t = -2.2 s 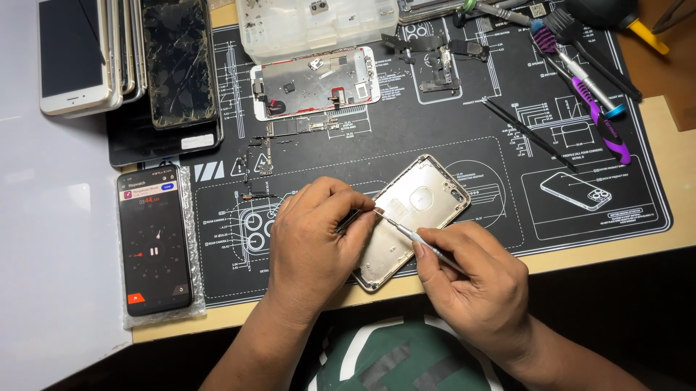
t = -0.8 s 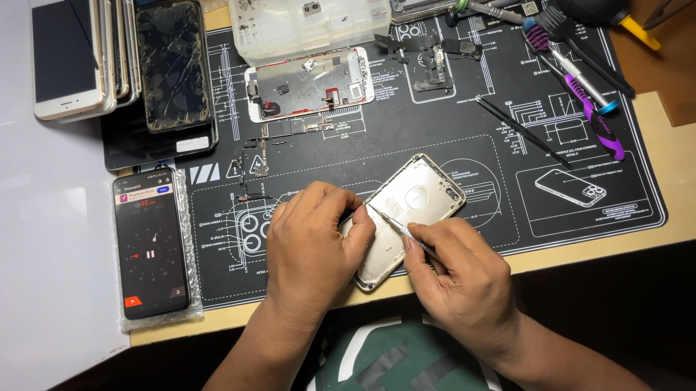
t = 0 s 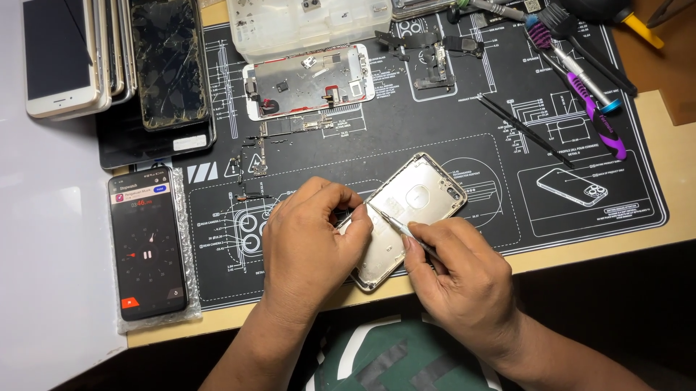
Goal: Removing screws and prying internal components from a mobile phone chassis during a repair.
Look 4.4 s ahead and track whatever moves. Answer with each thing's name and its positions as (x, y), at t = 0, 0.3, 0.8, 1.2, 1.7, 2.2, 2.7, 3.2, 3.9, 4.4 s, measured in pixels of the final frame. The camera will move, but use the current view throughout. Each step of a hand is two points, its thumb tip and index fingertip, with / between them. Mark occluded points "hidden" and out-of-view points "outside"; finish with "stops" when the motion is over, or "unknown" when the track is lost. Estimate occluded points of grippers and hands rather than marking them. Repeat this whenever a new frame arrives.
left hand: (359, 210)/(354, 213) (356, 208)/(353, 213) (357, 207)/(351, 215) (356, 207)/(352, 215) (357, 208)/(354, 215) (356, 211)/(355, 215) (357, 210)/(354, 216) (353, 212)/(355, 213) (373, 210)/(367, 213) (372, 211)/(367, 211)

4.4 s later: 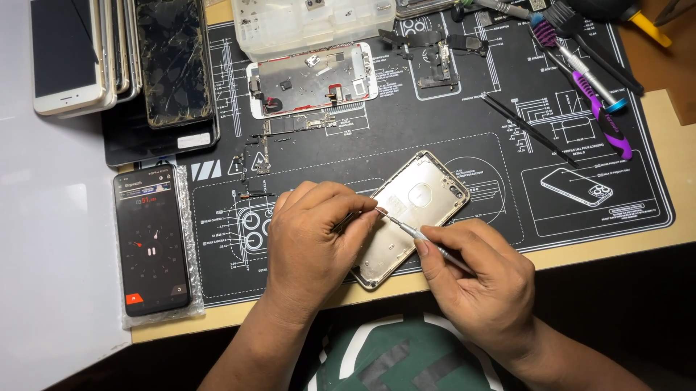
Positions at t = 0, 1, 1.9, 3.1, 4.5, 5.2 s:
left hand: (376, 209)/(370, 210) (378, 211)/(372, 210) (378, 211)/(372, 209) (361, 204)/(361, 208) (360, 210)/(362, 210) (361, 212)/(363, 210)
right hand: (422, 243)/(426, 230) (421, 244)/(423, 233) (421, 243)/(423, 232) (413, 237)/(415, 226) (410, 233)/(414, 224) (415, 235)/(419, 224)

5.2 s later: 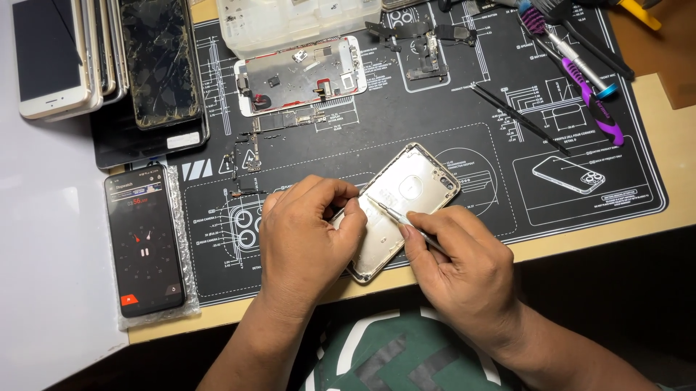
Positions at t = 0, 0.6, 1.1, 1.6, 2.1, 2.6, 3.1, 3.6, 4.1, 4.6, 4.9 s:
left hand: (352, 206)/(353, 204) (366, 202)/(360, 203) (366, 202)/(359, 207) (364, 202)/(359, 207) (366, 202)/(359, 207) (348, 210)/(353, 192) (350, 197)/(351, 205) stops

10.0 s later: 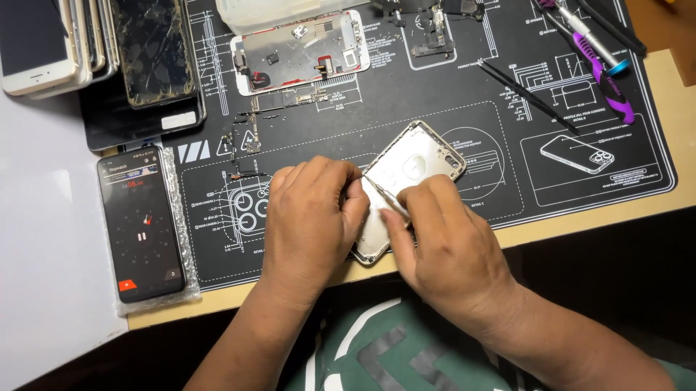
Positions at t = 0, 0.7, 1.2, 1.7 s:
thin silver pry tool: (396, 204) (392, 200) (386, 196) (431, 195)
right hand: (388, 212)/(405, 211) (394, 202)/(410, 225) (391, 198)/(411, 224) (427, 201)/(432, 186)

